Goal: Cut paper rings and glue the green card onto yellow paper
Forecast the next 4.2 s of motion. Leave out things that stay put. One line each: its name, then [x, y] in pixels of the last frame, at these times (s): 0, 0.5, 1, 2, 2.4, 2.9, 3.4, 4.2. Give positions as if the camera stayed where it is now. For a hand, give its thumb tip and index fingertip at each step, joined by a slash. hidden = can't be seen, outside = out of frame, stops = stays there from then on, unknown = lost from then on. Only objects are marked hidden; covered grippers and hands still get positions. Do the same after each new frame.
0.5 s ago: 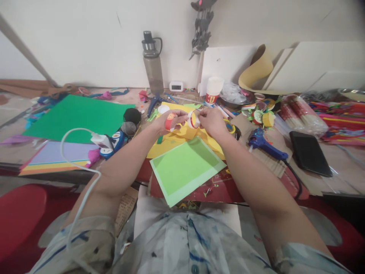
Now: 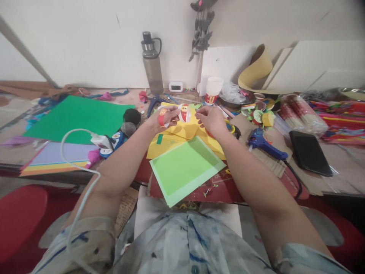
small red paper cup ring: [184, 115] [189, 118] [186, 134] [186, 134] [186, 134] [187, 132] [202, 114] [188, 119]
white paper cup rim ring: [187, 113] [193, 116] [201, 109] [197, 115] [181, 128] [159, 141] stops
red and white paper cup ring: [163, 118] [166, 120] [164, 117] [165, 115] [163, 115] [163, 114] [164, 115] [176, 118]
left hand: [186, 109]/[179, 114] [186, 111]/[184, 115] [171, 114]/[171, 111] [167, 114]/[168, 114] [167, 111]/[165, 108] [169, 111]/[166, 109] [171, 112]/[169, 110] [183, 115]/[186, 113]
right hand: [195, 114]/[196, 115] [194, 118]/[193, 118] [198, 111]/[197, 111] [198, 114]/[197, 117] [185, 125]/[183, 127] [185, 138]/[185, 125] [199, 120]/[201, 107] [182, 126]/[177, 110]

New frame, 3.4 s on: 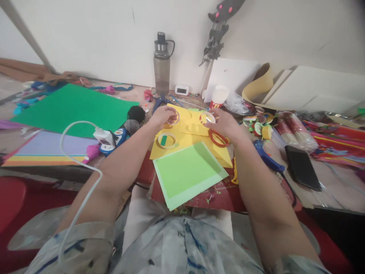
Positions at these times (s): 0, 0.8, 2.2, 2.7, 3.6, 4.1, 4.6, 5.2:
small red paper cup ring: [208, 119] [195, 123] [199, 123] [196, 125] [194, 121] [194, 124] [194, 125] [196, 121]
red and white paper cup ring: [173, 116] [187, 121] [184, 136] [183, 146] stops
left hand: [177, 115]/[176, 111] [191, 118]/[193, 117] [184, 131]/[190, 130] [186, 125]/[190, 121] [191, 128]/[190, 115] [195, 129]/[193, 124] [195, 131]/[192, 126] [201, 120]/[193, 123]
right hand: [205, 126]/[207, 113] [188, 130]/[185, 113] [200, 128]/[203, 116] [200, 128]/[202, 118] [204, 123]/[204, 117] [207, 120]/[206, 117] [205, 120]/[205, 117] [201, 122]/[198, 119]

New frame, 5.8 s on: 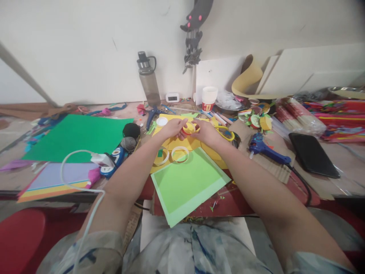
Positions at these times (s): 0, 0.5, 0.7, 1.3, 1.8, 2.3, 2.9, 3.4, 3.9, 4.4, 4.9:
small red paper cup ring: [190, 128] [191, 130] [191, 129] [190, 130] [188, 129] [189, 130] [189, 130] [183, 129] [180, 128] stops
left hand: [189, 117]/[187, 129] [180, 132]/[179, 128] [181, 132]/[181, 125] [182, 135]/[182, 128] [183, 134]/[183, 123] [183, 135]/[183, 126] [183, 138]/[183, 124] [184, 136]/[178, 124] [180, 133]/[173, 127] [169, 129]/[170, 128] [173, 134]/[173, 128]
right hand: [191, 135]/[190, 123] [193, 135]/[195, 126] [197, 134]/[196, 124] [197, 132]/[196, 122] [201, 124]/[196, 121] [194, 133]/[192, 121] [195, 133]/[193, 121] [194, 132]/[192, 124] [192, 138]/[193, 137] [196, 136]/[192, 133] [193, 137]/[188, 128]

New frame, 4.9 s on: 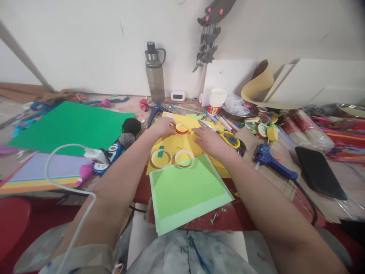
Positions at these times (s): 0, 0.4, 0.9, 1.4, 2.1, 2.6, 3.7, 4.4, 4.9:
left hand: [175, 134]/[176, 128] [175, 136]/[175, 129] [180, 123]/[177, 121] [184, 132]/[180, 128] [181, 139]/[181, 124] [180, 140]/[182, 125] [184, 132]/[180, 125] [183, 136]/[180, 124] [183, 135]/[180, 126]
right hand: [196, 139]/[192, 129] [196, 140]/[192, 140] [196, 140]/[192, 141] unknown

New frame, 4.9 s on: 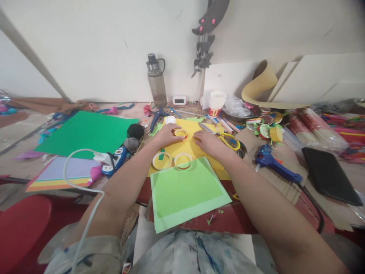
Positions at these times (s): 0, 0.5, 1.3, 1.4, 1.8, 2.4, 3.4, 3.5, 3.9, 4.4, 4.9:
right hand: [196, 141]/[192, 141] [198, 136]/[194, 134] [215, 108]/[212, 106] [221, 112]/[218, 110] [248, 133]/[245, 130] [238, 146]/[235, 146] [229, 148]/[230, 144] [228, 147]/[229, 143] [227, 147]/[227, 144] [243, 142]/[241, 141] [266, 151]/[260, 150]

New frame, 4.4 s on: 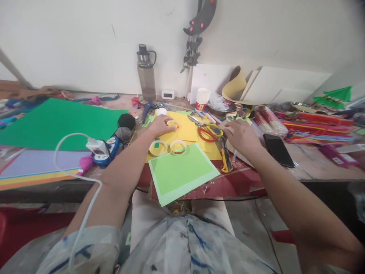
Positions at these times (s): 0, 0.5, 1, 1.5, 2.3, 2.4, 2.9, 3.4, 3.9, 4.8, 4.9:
right hand: [226, 129]/[223, 129] [242, 134]/[238, 135] [223, 137]/[222, 137] [222, 121]/[218, 122] [204, 121]/[206, 117] [204, 121]/[206, 117] [207, 120]/[210, 121] [218, 129]/[216, 130] [180, 124]/[178, 118] [180, 128]/[178, 121] [179, 128]/[178, 121]

